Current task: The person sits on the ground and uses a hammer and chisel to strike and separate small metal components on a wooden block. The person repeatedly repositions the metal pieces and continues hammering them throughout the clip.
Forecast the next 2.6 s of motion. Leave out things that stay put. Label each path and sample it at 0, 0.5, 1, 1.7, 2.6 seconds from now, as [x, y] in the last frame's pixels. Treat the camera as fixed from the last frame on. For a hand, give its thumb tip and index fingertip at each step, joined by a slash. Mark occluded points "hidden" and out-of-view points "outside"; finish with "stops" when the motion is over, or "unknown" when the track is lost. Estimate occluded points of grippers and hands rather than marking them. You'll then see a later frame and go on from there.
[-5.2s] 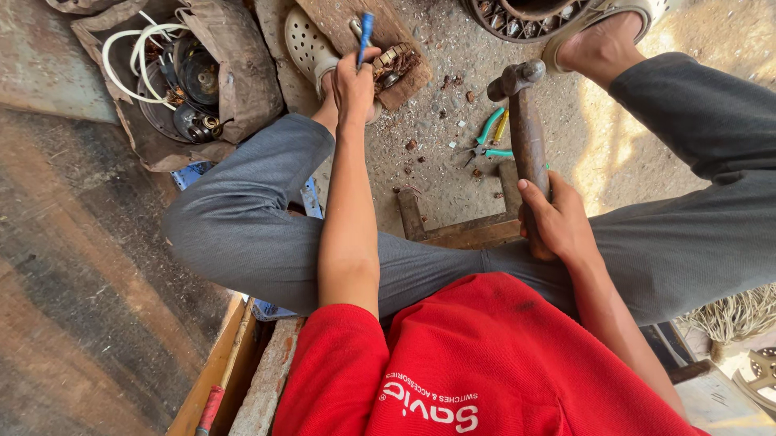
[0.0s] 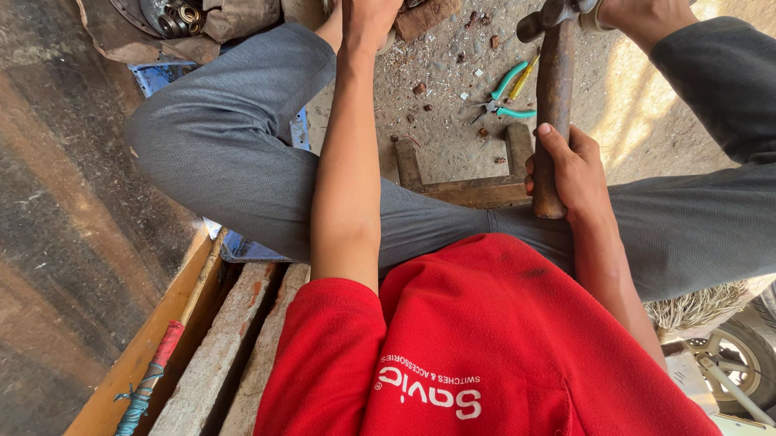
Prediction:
ball-peen hammer with wooden handle: [554, 97] [535, 92] [488, 62] [490, 5] [473, 34]
right hand: [545, 125]/[540, 141] [524, 135]/[527, 142] [489, 128]/[513, 96] [488, 95]/[513, 51] [500, 88]/[527, 53]

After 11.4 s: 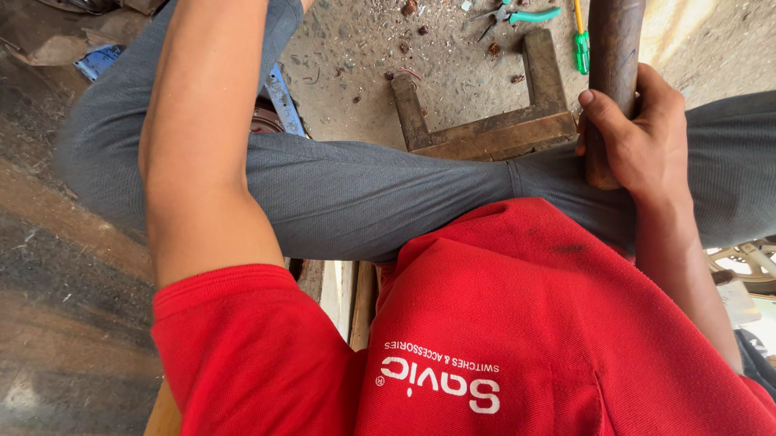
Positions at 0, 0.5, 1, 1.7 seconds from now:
ball-peen hammer with wooden handle: [612, 55] [523, 41] outside outside
right hand: [586, 95]/[595, 91] [514, 109]/[550, 48] [472, 64]/[495, 13] [489, 33]/[515, 4]

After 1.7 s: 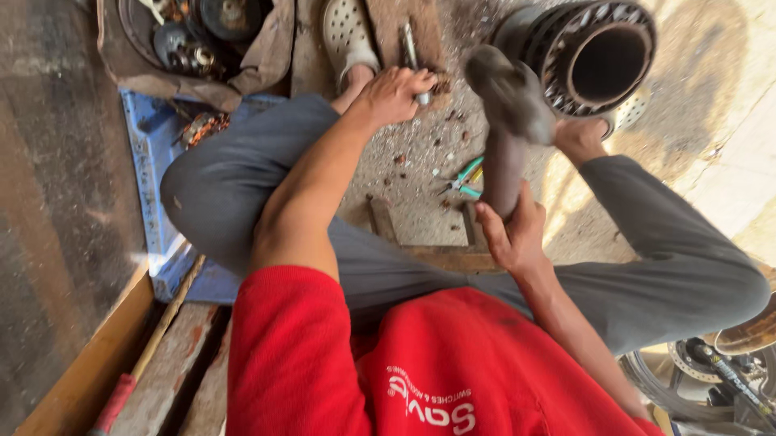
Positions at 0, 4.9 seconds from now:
ball-peen hammer with wooden handle: [507, 139] [447, 164]
left hand: [426, 93]/[439, 73] [413, 91]/[416, 59]
right hand: [471, 198]/[485, 189] [448, 209]/[468, 192]

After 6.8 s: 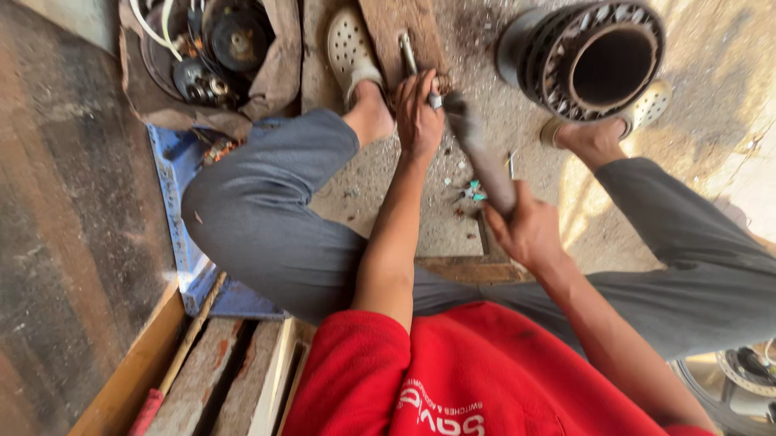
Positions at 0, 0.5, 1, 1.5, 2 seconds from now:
ball-peen hammer with wooden handle: [484, 160] [479, 169] [499, 176] [553, 205] [551, 211]
steel chisel with blue grip: [434, 97] [435, 94] [430, 89] [370, 72] [373, 86]
left hand: [435, 81]/[432, 63] [434, 81]/[430, 64] [436, 86]/[430, 64] [391, 44]/[396, 67] [403, 73]/[393, 66]
right hand: [485, 205]/[508, 193] [478, 218]/[494, 214] [495, 206]/[504, 208] [538, 234]/[532, 240] [536, 241]/[529, 245]

